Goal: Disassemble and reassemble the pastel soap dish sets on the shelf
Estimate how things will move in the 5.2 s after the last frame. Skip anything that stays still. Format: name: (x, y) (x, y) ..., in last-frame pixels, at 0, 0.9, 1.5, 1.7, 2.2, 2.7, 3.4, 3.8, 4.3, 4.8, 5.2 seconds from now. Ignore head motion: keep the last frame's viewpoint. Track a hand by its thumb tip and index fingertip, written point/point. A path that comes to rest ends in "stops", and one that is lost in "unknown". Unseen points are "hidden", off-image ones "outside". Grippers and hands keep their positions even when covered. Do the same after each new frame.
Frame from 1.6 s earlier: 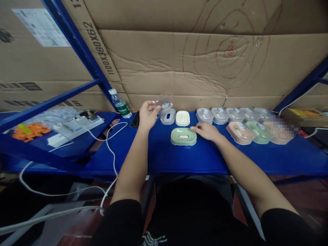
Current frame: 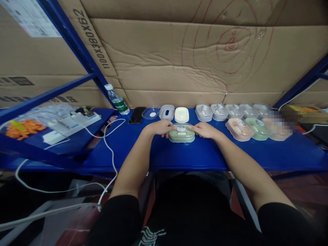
clear soap dish lid with round sticker: (181, 130) (201, 133) (216, 129) (216, 128) (225, 127) stops
green slotted soap dish tray: (182, 135) (201, 136) (216, 132) (216, 131) (226, 131) stops
grey slotted soap dish tray: (167, 113) (167, 113) (167, 113) (167, 113) (167, 113) (167, 113) (167, 113) (167, 113) (168, 112) (173, 107) (186, 120)
cream soap dish base: (181, 115) (181, 115) (181, 115) (181, 115) (181, 115) (181, 115) (181, 115) (181, 127) (179, 130) (180, 133) (180, 136)
left hand: (179, 131)/(174, 133) (199, 138)/(189, 143) (200, 147)/(204, 135) (196, 142)/(195, 134) (192, 138)/(191, 130) (190, 135)/(189, 128) (187, 130)/(186, 120) (184, 126)/(181, 129) (172, 119)/(170, 116) (171, 112)/(169, 113) (174, 112)/(174, 116)
right hand: (188, 126)/(197, 135) (199, 119)/(204, 118) (181, 130)/(183, 125) (186, 122)/(187, 119) (202, 111)/(203, 117) (199, 113)/(200, 118) (190, 124)/(190, 119) (188, 126)/(185, 122) (185, 137)/(182, 131) (186, 128)/(184, 121) (193, 116)/(191, 114)

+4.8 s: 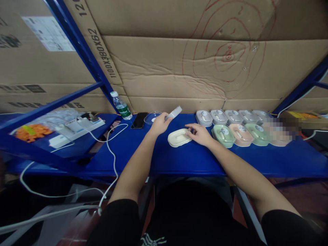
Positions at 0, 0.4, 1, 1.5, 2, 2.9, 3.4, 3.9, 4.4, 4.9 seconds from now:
clear soap dish lid with round sticker: (152, 118) (152, 118) (152, 118) (152, 118) (152, 118) (154, 117) (177, 121) (177, 124) (174, 134) (174, 135)
grey slotted soap dish tray: (174, 113) (185, 125) (180, 132) (181, 136) (179, 135) (176, 136) (176, 136) (176, 136) (174, 139) (175, 138)
left hand: (172, 118)/(170, 119) (175, 118)/(175, 122) (173, 129)/(170, 134) (177, 135)/(172, 137) (176, 131)/(175, 131) (158, 125)/(157, 124) (171, 115)/(172, 113) (175, 120)/(175, 114) (173, 130)/(171, 128) (175, 134)/(170, 134)
right hand: (186, 134)/(184, 127) (193, 122)/(191, 120) (188, 127)/(188, 125) (188, 130)/(188, 130) (188, 130)/(190, 133) (184, 135)/(184, 130) (188, 126)/(191, 116) (187, 123)/(191, 134) (182, 131)/(188, 141) (180, 139)/(189, 140)

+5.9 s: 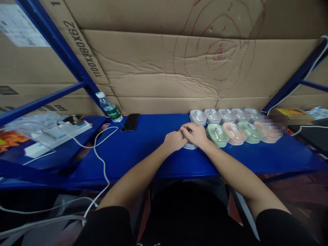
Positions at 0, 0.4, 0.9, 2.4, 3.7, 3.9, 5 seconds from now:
clear soap dish lid with round sticker: (190, 139) (196, 132) (197, 128) (195, 126) (197, 129) (197, 129) (184, 125)
grey slotted soap dish tray: (190, 143) (197, 137) (198, 135) (196, 133) (197, 136) (198, 137) (198, 134)
left hand: (189, 135)/(184, 131) (192, 137)/(188, 127) (195, 143)/(190, 131) (192, 143)/(192, 133) (190, 143)/(189, 129) (190, 143)/(189, 127) (177, 124)/(178, 125)
right hand: (183, 127)/(181, 128) (187, 122)/(186, 121) (191, 133)/(190, 128) (192, 142)/(189, 126) (195, 144)/(192, 125) (195, 140)/(192, 125) (268, 95)/(270, 95)

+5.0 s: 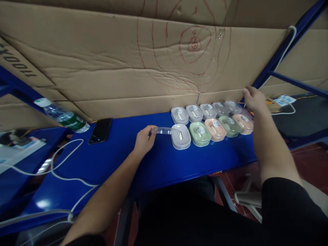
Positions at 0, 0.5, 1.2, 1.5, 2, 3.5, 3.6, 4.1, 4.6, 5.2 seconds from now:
clear soap dish lid with round sticker: (163, 131) (165, 130) (142, 122) (121, 127) (116, 127) (105, 129) stops
grey slotted soap dish tray: (180, 136) (180, 136) (180, 136) (179, 139) (180, 135) (165, 134) (165, 134) (165, 134) (164, 129) (145, 118)
cream soap dish base: hidden hidden hidden hidden hidden (168, 144) (168, 144) (167, 146) (162, 140) (163, 136)
left hand: (156, 129)/(158, 129) (158, 129)/(158, 131) (132, 124)/(127, 116) (115, 127)/(105, 125) (135, 130)/(131, 129) (163, 141)/(158, 123) (163, 142)/(158, 123) (162, 146)/(156, 120) (155, 134)/(152, 117) (136, 127)/(128, 117)

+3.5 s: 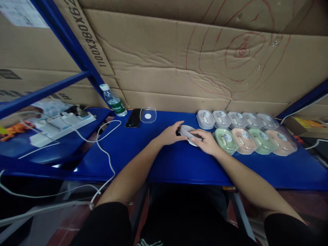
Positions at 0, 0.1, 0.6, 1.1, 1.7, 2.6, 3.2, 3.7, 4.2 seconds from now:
grey slotted soap dish tray: (189, 133) (188, 133) (189, 133) (192, 127) (173, 114) (170, 119) (169, 118) (164, 116) (166, 116)
cream soap dish base: (193, 143) (193, 143) (192, 144) (189, 137) (189, 134) (189, 133) stops
left hand: (187, 139)/(184, 121) (186, 140)/(184, 121) (185, 143)/(183, 118) (180, 131)/(181, 115) (165, 120)/(159, 110) (171, 123)/(166, 120) (169, 127)/(164, 125) (166, 125)/(159, 124) (174, 126)/(169, 119)
right hand: (190, 139)/(188, 134) (190, 139)/(188, 135) (188, 142)/(191, 140) (197, 134)/(202, 134) (192, 136)/(193, 122) (191, 142)/(185, 137) (190, 140)/(187, 136) (190, 141)/(187, 136) (192, 140)/(190, 135)

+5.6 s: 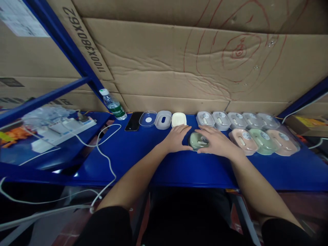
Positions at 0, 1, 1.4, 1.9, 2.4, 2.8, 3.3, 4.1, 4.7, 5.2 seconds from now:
clear soap dish lid with round sticker: (199, 139) (192, 132) (201, 130) (149, 104) (148, 117) stops
left hand: (194, 150)/(192, 128) (180, 129)/(184, 122) (190, 141)/(190, 134) (157, 115)/(153, 116) (153, 123)/(150, 124) (155, 123)/(146, 116) (155, 124)/(141, 113) (193, 147)/(190, 126) (188, 151)/(189, 128) (192, 148)/(188, 123)
right hand: (198, 151)/(194, 131) (198, 137)/(196, 130) (213, 119)/(212, 123) (204, 125)/(205, 123) (201, 130)/(201, 127) (194, 144)/(192, 133) (195, 150)/(192, 132) (194, 148)/(193, 124) stops

